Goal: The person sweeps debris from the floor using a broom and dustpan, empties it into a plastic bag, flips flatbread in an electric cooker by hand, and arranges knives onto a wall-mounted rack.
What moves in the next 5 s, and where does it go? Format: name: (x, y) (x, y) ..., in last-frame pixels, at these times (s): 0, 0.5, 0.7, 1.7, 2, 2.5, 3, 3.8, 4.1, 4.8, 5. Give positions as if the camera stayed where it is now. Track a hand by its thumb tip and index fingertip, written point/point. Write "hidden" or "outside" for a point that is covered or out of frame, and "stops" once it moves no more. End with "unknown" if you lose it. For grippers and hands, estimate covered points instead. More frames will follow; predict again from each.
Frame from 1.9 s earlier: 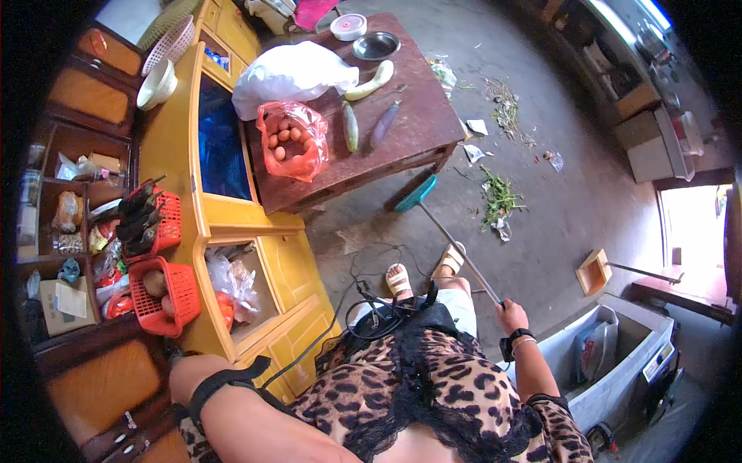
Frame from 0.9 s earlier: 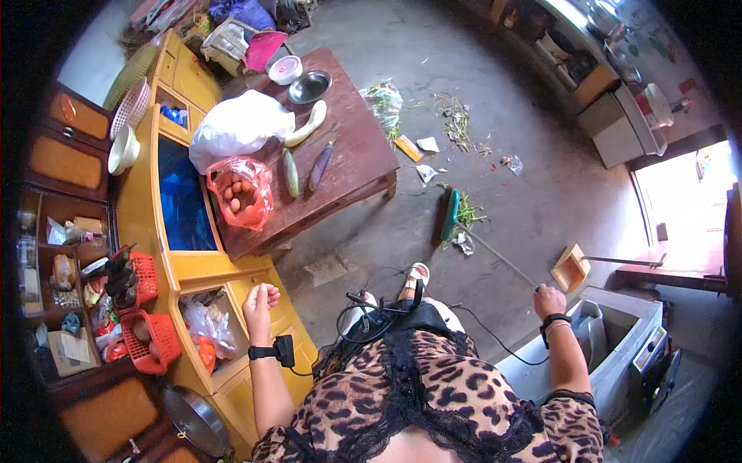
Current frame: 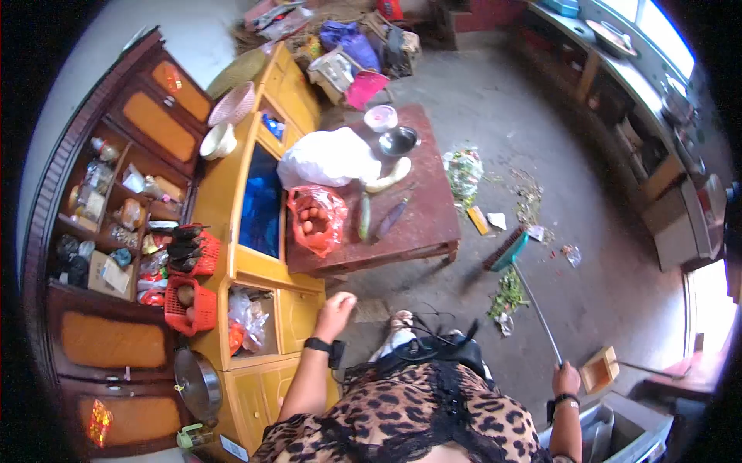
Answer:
broom with teal head: (532, 299) (506, 326) (487, 366) (468, 358) (497, 300) (513, 362) (470, 407) (445, 440) (483, 403) (533, 385) (533, 357)
left hand: (352, 297)/(353, 297) (416, 236)/(418, 234) (423, 232)/(425, 232) (425, 224)/(426, 224) (431, 222)/(433, 221) (438, 224)/(439, 224) (441, 235)/(441, 234) (456, 264)/(459, 262) (457, 268)/(458, 266) (450, 275)/(450, 271) (461, 286)/(462, 282)
right hand: (556, 366)/(563, 367) (496, 403)/(502, 408) (423, 431)/(429, 435) (440, 350)/(441, 353) (464, 318)/(470, 319) (449, 381)/(458, 383) (444, 403)/(440, 403) (420, 426)/(420, 428) (435, 417)/(444, 420) (498, 400)/(501, 399) (493, 409)/(502, 403)

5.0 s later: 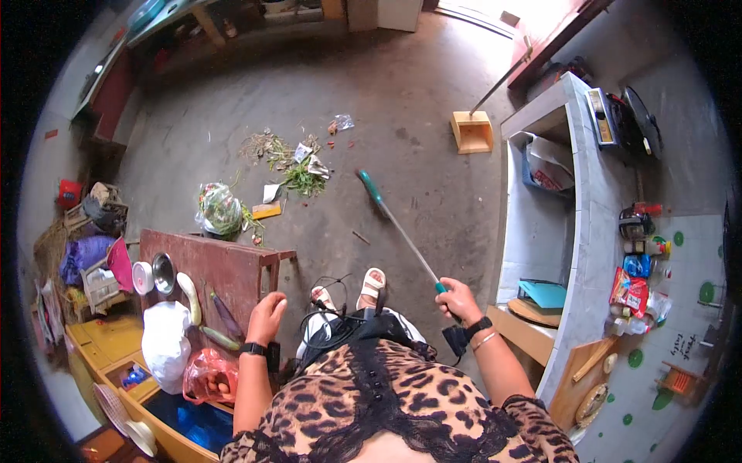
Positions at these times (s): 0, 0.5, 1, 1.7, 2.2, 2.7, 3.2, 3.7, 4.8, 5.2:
broom with teal head: (401, 231) (474, 284) (368, 246) hidden hidden (301, 104) (335, 106) (376, 70) (332, 51) (293, 48)
left hand: (284, 300)/(282, 296) (280, 286)/(279, 283) (232, 236)/(233, 232) (99, 164)/(97, 147) unknown
right hand: (439, 295)/(440, 278) (464, 323)/(467, 322) (379, 284)/(383, 282) (341, 227)/(339, 225) unknown

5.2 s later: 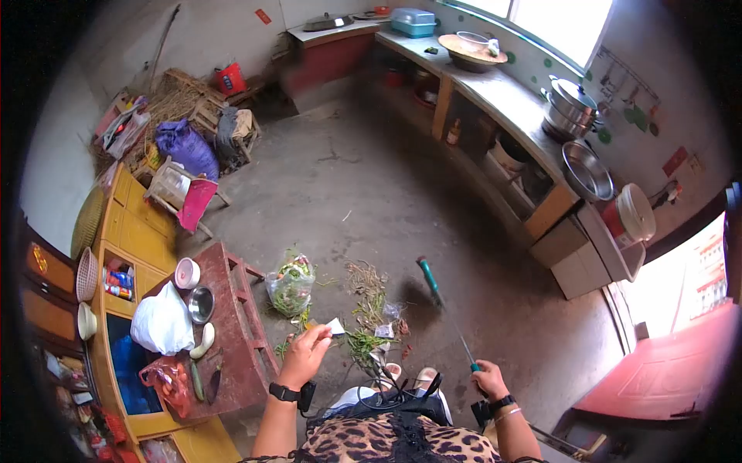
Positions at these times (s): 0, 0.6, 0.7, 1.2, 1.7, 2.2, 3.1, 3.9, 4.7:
broom with teal head: (451, 318) (452, 260) (450, 272) (444, 280) (453, 321) (416, 371) (487, 448) (465, 413) (405, 304)
tan long-handled dustpan: (492, 431) (492, 431) (492, 431) (492, 431) (492, 431) (492, 431) (508, 434) (505, 432) (425, 407)
left hand: (326, 339)/(327, 328) (354, 362)/(349, 353) (365, 363)/(360, 355) (386, 438)/(379, 435) outside outside (581, 443)/(582, 451) (554, 454)/(554, 453) (493, 446)/(495, 453)
right hand: (473, 368)/(471, 365) (467, 300)/(468, 297) (473, 309)/(472, 305) (488, 299)/(480, 292) (468, 314)/(473, 315) (451, 337)/(449, 336) (494, 417)/(494, 415) (478, 367)/(473, 362) (444, 250)/(441, 245)

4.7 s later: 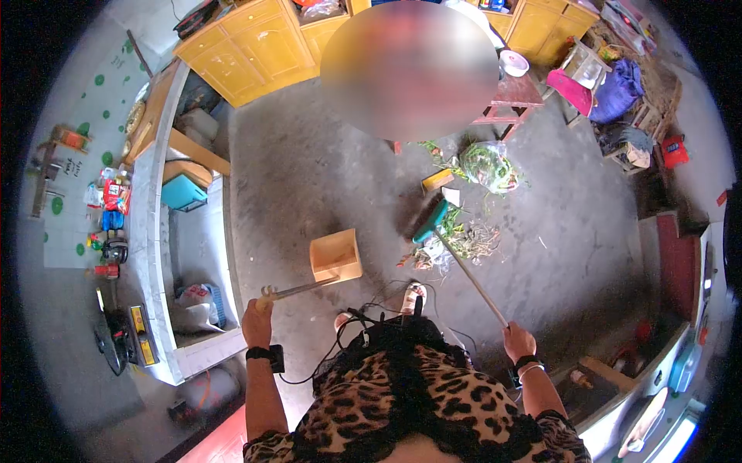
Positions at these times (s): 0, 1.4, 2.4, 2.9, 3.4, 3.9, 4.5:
broom with teal head: (463, 267) (431, 199) (433, 172) (431, 177) (442, 209) (417, 184) (465, 267)
tan long-handled dustpan: (335, 257) (342, 177) (346, 178) (344, 179) (343, 179) (347, 183) (358, 196)
left hand: (271, 302)/(261, 301) (281, 178)/(275, 175) (300, 175)/(294, 171) (301, 175)/(295, 170) (300, 172)/(293, 170) (304, 174)/(296, 170) (307, 200)/(299, 194)
right hand: (505, 325)/(509, 323) (448, 271)/(452, 275) (446, 222)/(447, 222) (448, 234)/(451, 232) (449, 265)/(449, 271) (436, 242)/(440, 245) (483, 338)/(488, 339)

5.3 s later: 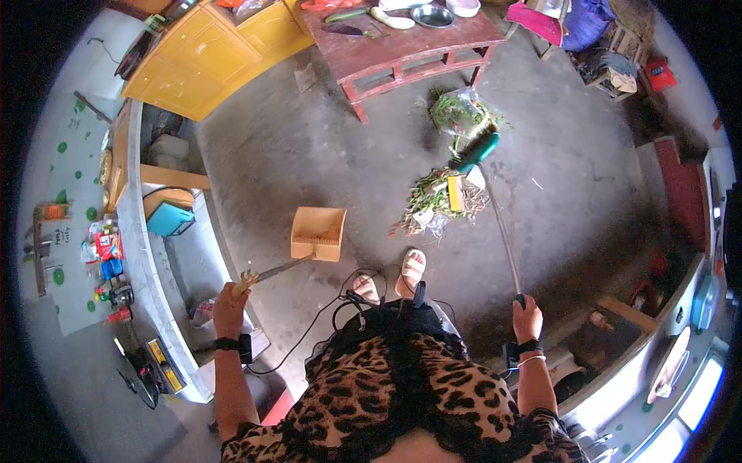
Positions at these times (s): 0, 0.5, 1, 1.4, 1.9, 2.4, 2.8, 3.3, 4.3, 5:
broom with teal head: (496, 216) (370, 222) (406, 251) (395, 286) (466, 257) (523, 241) (516, 226) (489, 242) (476, 265) (456, 225)
tan long-handled dustpan: (318, 234) (292, 287) (284, 300) (294, 294) (334, 294) (409, 264) (417, 259) (405, 257) (393, 273) (396, 263)
left hand: (248, 288)/(237, 286) (249, 337)/(241, 338) (252, 343)/(244, 342) (251, 335)/(243, 333) (297, 333)/(288, 329) (368, 290)/(362, 275) (384, 277)/(377, 267) (375, 261)/(368, 252) (373, 286)/(367, 281) (376, 275)/(373, 269)
right hand: (517, 298)/(522, 294) (421, 272)/(427, 269) (454, 302)/(459, 300) (459, 326)/(462, 324) (524, 304)/(527, 302) (562, 313)/(569, 307) (522, 275)/(525, 271) (511, 299)/(514, 292) (528, 334)/(527, 313) (494, 270)/(490, 258)

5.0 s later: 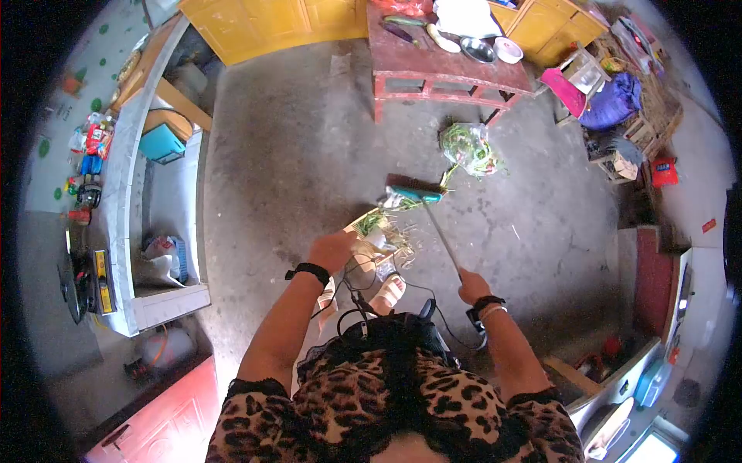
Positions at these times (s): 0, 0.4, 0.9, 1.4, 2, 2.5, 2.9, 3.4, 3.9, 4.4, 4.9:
broom with teal head: (438, 229) (445, 268) (465, 237) (431, 279) (456, 314) (385, 295) (394, 297) (405, 248) (394, 258) (434, 284) (346, 287)
tan long-handled dustpan: (374, 240) (376, 239) (374, 237) (372, 243) (368, 242) (360, 240) (351, 239) (337, 248) (331, 246) (328, 236) (316, 235)
left hand: (352, 245)/(350, 239) (353, 244)/(351, 237) (354, 247)/(349, 240) (355, 242)/(351, 235) (354, 250)/(356, 238) (353, 244)/(355, 234) (332, 249)/(334, 236) (312, 253)/(308, 241) (310, 255)/(306, 245) (307, 256)/(308, 245) (302, 251)/(308, 239)
right hand: (463, 282)/(461, 270) (488, 332)/(487, 315) (469, 285)/(472, 277) (473, 352)/(472, 329) (442, 369)/(449, 358) (384, 365)/(391, 348) (420, 380)/(422, 356) (426, 324)/(431, 306) (419, 314)/(419, 304) (420, 338)/(429, 328) (364, 359)/(368, 342)

